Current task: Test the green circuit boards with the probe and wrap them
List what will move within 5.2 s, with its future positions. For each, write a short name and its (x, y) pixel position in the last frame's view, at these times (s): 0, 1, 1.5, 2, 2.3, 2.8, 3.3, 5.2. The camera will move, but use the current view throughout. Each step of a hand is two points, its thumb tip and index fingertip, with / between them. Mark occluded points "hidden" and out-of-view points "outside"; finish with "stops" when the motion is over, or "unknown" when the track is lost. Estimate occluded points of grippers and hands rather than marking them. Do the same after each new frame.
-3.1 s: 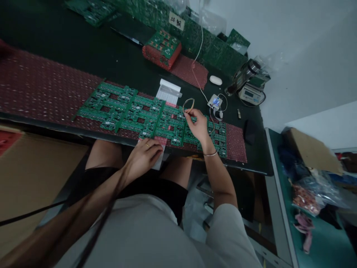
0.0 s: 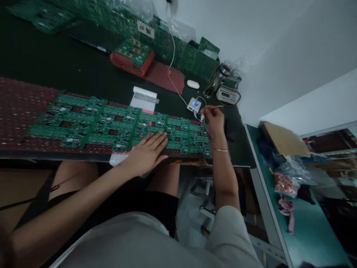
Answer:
test probe with white cable: (204, 109) (185, 115) (184, 115) (185, 116) (185, 116) (188, 114) (190, 113) (184, 137)
left hand: (165, 153)/(168, 140) (112, 166)/(108, 165) (114, 167)/(110, 170) unknown
right hand: (208, 105)/(206, 107) (182, 115)/(182, 118) (183, 116)/(183, 118) (183, 116)/(183, 119) (183, 116)/(184, 119) (186, 114)/(186, 117) (187, 111)/(187, 116) (183, 138)/(182, 139)

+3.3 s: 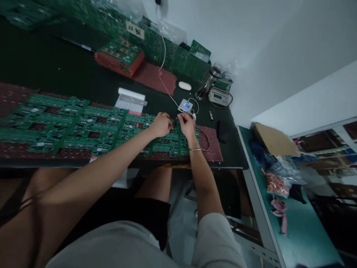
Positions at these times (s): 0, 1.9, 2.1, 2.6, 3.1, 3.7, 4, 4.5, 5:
test probe with white cable: (180, 115) (173, 139) (173, 139) (173, 140) (185, 140) (175, 154) (176, 154) (174, 154) (168, 135)
left hand: (171, 127)/(172, 129) (89, 169)/(98, 168) (85, 168)/(96, 169) (94, 163)/(103, 165) (169, 147)/(171, 151) (171, 147)/(171, 150) (170, 148)/(172, 151) (156, 128)/(157, 130) (153, 128)/(157, 129)
right hand: (177, 113)/(177, 117) (172, 141)/(172, 142) (172, 141)/(172, 142) (172, 142)/(172, 142) (184, 141)/(183, 143) (178, 157)/(174, 157) (173, 159)/(170, 157) (173, 157)/(170, 156) (166, 135)/(164, 136)

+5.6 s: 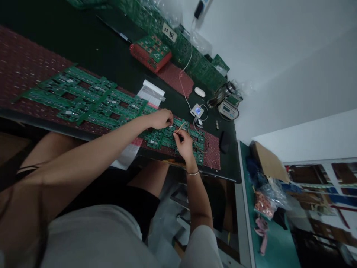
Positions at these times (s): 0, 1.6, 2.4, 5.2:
test probe with white cable: (176, 131) (199, 119) (202, 122) (208, 130)
left hand: (168, 123)/(169, 126) (164, 138)/(168, 130) unknown
right hand: (175, 133)/(174, 133) (202, 117)/(198, 122) (204, 120)/(200, 124) (202, 128)/(204, 134)

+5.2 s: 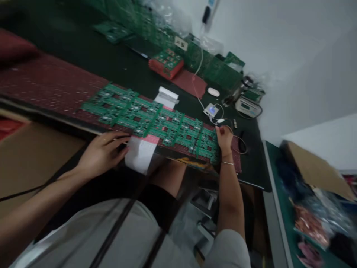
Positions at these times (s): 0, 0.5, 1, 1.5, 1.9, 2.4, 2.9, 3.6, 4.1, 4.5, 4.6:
left hand: (118, 151)/(124, 144) (129, 148)/(133, 149) (132, 139)/(135, 142) (199, 132)/(200, 135) (207, 133)/(206, 135) (208, 134)/(208, 133) (210, 142)/(206, 139) stops

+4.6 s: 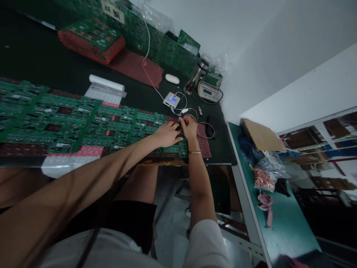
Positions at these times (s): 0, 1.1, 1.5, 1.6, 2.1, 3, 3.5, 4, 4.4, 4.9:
test probe with white cable: (181, 118) (186, 141) stops
left hand: (182, 138)/(180, 133) (109, 151)/(119, 139) (52, 167)/(56, 151) (53, 168)/(58, 152) (66, 168)/(74, 165) (62, 170)/(72, 167) (67, 166)/(69, 167) (101, 161)/(103, 161) (86, 158)/(89, 157) (69, 166)/(70, 167)
right hand: (179, 115)/(182, 122) (184, 140)/(183, 143) stops

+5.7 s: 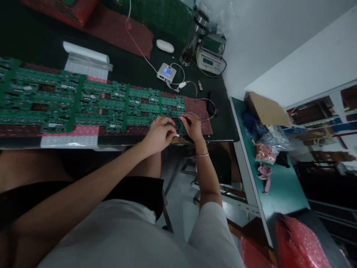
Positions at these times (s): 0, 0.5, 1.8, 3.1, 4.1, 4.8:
test probe with white cable: (182, 117) (182, 116) (181, 115) (172, 111) stops
left hand: (173, 133)/(173, 136) (179, 127)/(179, 130) (162, 105)/(162, 107) (163, 105)/(163, 106) (165, 108)/(166, 109) (164, 107)/(166, 108)
right hand: (180, 116)/(180, 120) (180, 116)/(180, 119) (181, 116)/(179, 118) (170, 114)/(166, 115) (171, 113)/(169, 114) (171, 114)/(169, 114)

